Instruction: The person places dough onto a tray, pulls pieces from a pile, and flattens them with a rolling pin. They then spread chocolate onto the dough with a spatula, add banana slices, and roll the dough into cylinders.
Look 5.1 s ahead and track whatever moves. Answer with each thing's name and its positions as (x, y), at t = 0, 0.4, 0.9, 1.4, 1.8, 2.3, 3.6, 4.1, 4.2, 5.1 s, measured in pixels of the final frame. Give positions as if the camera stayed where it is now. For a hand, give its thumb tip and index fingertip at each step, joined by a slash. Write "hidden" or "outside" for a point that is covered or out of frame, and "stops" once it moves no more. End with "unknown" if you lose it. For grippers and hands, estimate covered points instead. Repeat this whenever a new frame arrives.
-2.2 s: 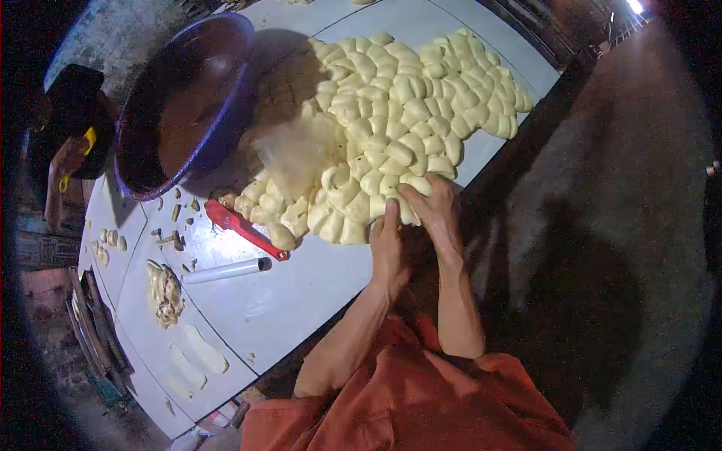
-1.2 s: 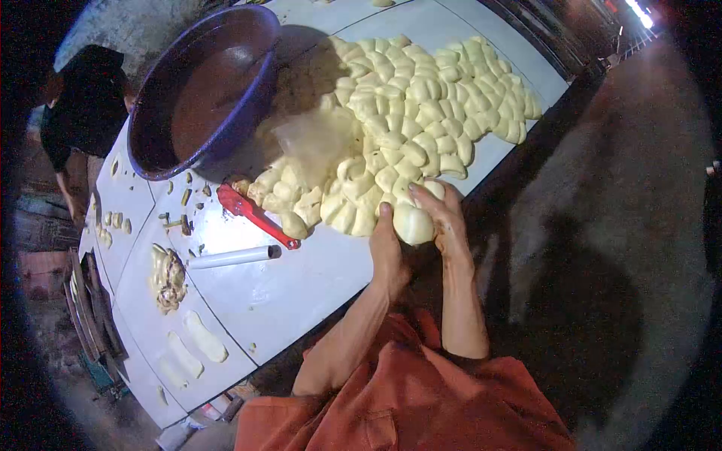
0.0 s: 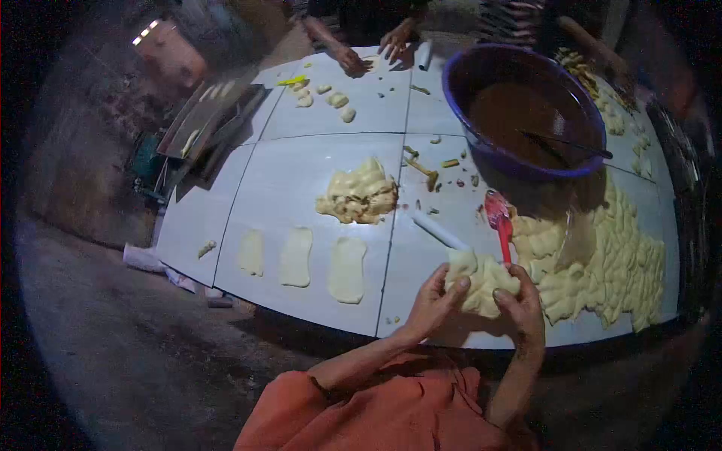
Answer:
large dough lump: (483, 283) (239, 150) (245, 164) stops
dough lump: hidden hidden hidden hidden (561, 293) (556, 297) (549, 306) (515, 333) (492, 328) (204, 203)
left hand: (464, 276)/(462, 260) (222, 150)/(227, 145) (230, 179)/(233, 182) (299, 196)/(299, 190) (537, 299)/(536, 281) (549, 300)/(539, 289) (546, 288)/(540, 287) (505, 334)/(502, 323) (475, 334)/(474, 320) (196, 206)/(196, 208)
right hand: (494, 289)/(502, 261) (239, 138)/(249, 126) (272, 159)/(279, 153) (496, 299)/(500, 290) (560, 316)/(558, 321) (559, 309)/(562, 311) (564, 301)/(556, 306) (516, 342)/(523, 330) (489, 345)/(500, 333) (207, 190)/(215, 196)

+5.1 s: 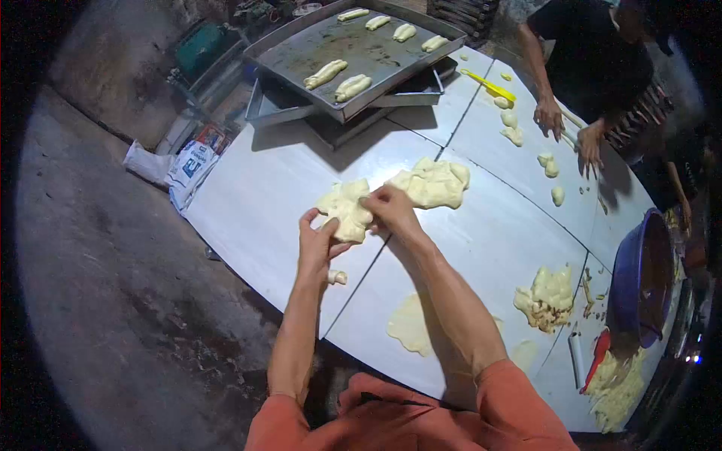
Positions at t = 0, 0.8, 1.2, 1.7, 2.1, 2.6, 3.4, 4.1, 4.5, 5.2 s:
dough lump: (346, 210) (352, 220) (352, 217) (353, 214) (355, 224) (357, 222) (351, 224) (336, 198) (336, 197) (348, 218)
small dough piece: hidden hidden hidden (382, 178) (386, 192) (482, 234) (453, 247) stops
small dough piece: hidden hidden hidden hidden hidden hidden (400, 205) (388, 214) (401, 224) (495, 226)
left hand: (333, 211)/(315, 201) (344, 200)/(339, 177) (353, 199)/(347, 188) (357, 202)/(351, 169) (372, 203)/(365, 197) (372, 202)/(367, 185) (358, 226)/(359, 201) (372, 222)/(369, 210) (368, 222)/(367, 216) (320, 211)/(326, 187)
right hand: (362, 192)/(365, 201) (350, 193)/(353, 179) (349, 193)/(349, 180) (370, 162)/(369, 156) (373, 194)/(375, 180) (474, 222)/(462, 215) (385, 197)/(395, 192) (377, 217)/(380, 204) (381, 229)/(383, 222) (475, 205)/(488, 195)

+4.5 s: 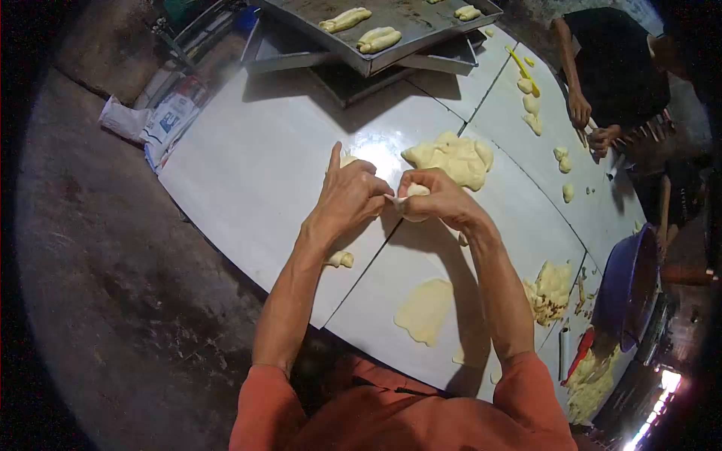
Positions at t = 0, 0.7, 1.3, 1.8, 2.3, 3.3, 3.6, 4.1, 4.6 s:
dough lump: (350, 165) (359, 192) (361, 185) (359, 188) (358, 188) (407, 226) (449, 218) stops
small dough piece: (464, 239) (464, 239) (464, 239) (464, 239) (477, 232) stops
small dough piece: (415, 201) (511, 215) stops
small dough piece: hidden hidden (383, 200) (554, 257) (526, 251) stops
small dough piece: hidden hidden hidden hidden hidden (550, 234) (496, 191) stops
left hand: (385, 198)/(382, 190) (327, 180)/(335, 151) (367, 205)/(369, 182) (365, 209)/(371, 178) (363, 179)/(357, 169) (423, 217)/(423, 211) (456, 212)/(452, 199) (459, 224)/(463, 207) (489, 364)/(510, 340)
right hand: (405, 210)/(406, 201) (508, 194)/(518, 185) (378, 202)/(386, 193) (584, 265)/(561, 238) (468, 225)/(480, 213) (558, 230)/(534, 230) (502, 194)/(506, 185) (561, 239)/(562, 227) (509, 368)/(535, 348)

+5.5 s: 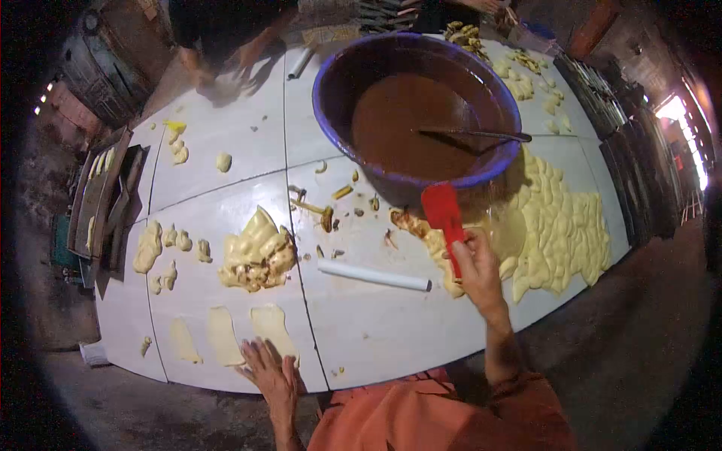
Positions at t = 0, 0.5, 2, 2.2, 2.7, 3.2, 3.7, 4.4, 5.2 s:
red spatula: (449, 225) (414, 152) (285, 343) (279, 337) (281, 347) (308, 315) (421, 156) (415, 152) (218, 339)
left hand: (286, 355)/(257, 337) (312, 372)/(291, 355) (311, 384)/(292, 363) (311, 386)/(291, 366) (312, 386)/(290, 367) (314, 381)/(293, 365) (320, 383)/(302, 367) (309, 388)/(283, 373) (254, 386)/(237, 361)
right hand: (457, 239)/(457, 234) (415, 151)/(415, 141) (285, 345)/(288, 332) (286, 340)/(290, 332) (290, 346)/(292, 339) (304, 321)/(308, 311) (416, 151)/(420, 138) (414, 150)/(412, 149) (224, 345)/(219, 334)

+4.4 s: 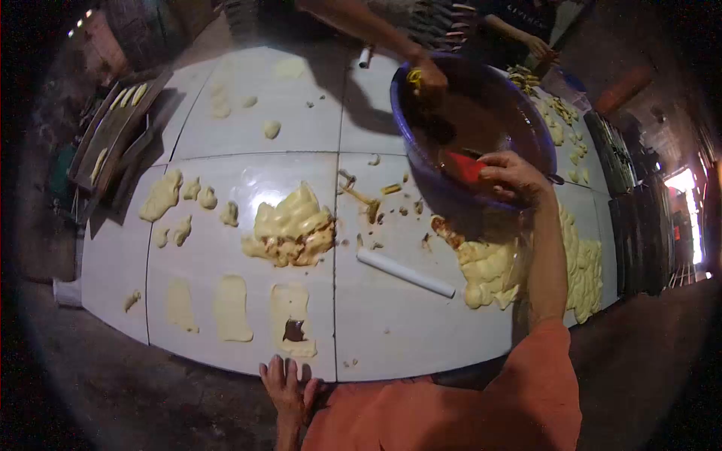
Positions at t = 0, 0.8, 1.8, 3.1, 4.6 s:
red spatula: (476, 169) (202, 312) (279, 268) (418, 173) (148, 308)
left hand: (313, 377)/(291, 357) (253, 367)/(240, 338) (258, 360)/(245, 340) (255, 364)/(234, 344) (203, 350)/(190, 327)
right hand: (481, 168)/(473, 165) (238, 318)/(234, 305) (306, 273)/(307, 258) (446, 177)/(441, 166) (181, 320)/(170, 303)

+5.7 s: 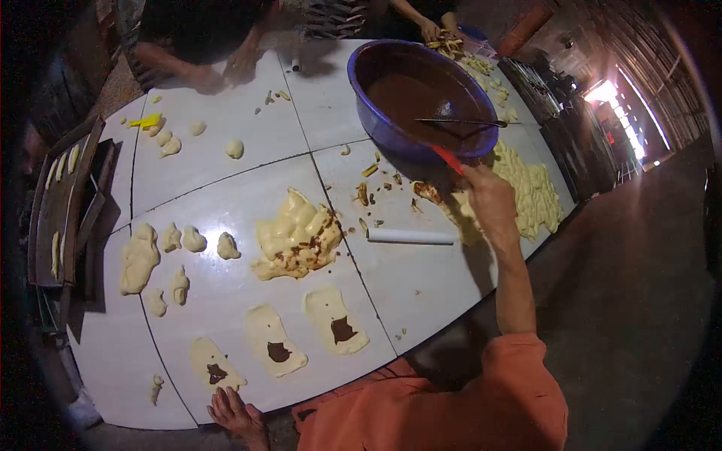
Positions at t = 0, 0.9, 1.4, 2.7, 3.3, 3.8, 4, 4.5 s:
red spatula: (456, 165) (418, 186) hidden (417, 211) stops
flattened dough sheet: (335, 320) (335, 320) (335, 320) (330, 313) (329, 311) stops
banana slice: (370, 170) (370, 170) (371, 168) (341, 331) hidden hidden hidden hidden
left hand: (244, 401)/(226, 386) (243, 396)/(221, 384) (275, 365)/(268, 349) (320, 340)/(316, 336) (327, 340)/(325, 333) (320, 333)/(316, 323) (318, 333)/(313, 316) (335, 330)/(303, 288)
right hand: (467, 179)/(465, 165) (417, 190)/(423, 177) (373, 167)/(376, 164) (359, 326)/(356, 320) (352, 326)/(353, 319) (349, 319)/(346, 310) (351, 315)/(345, 302) (346, 317)/(333, 281)

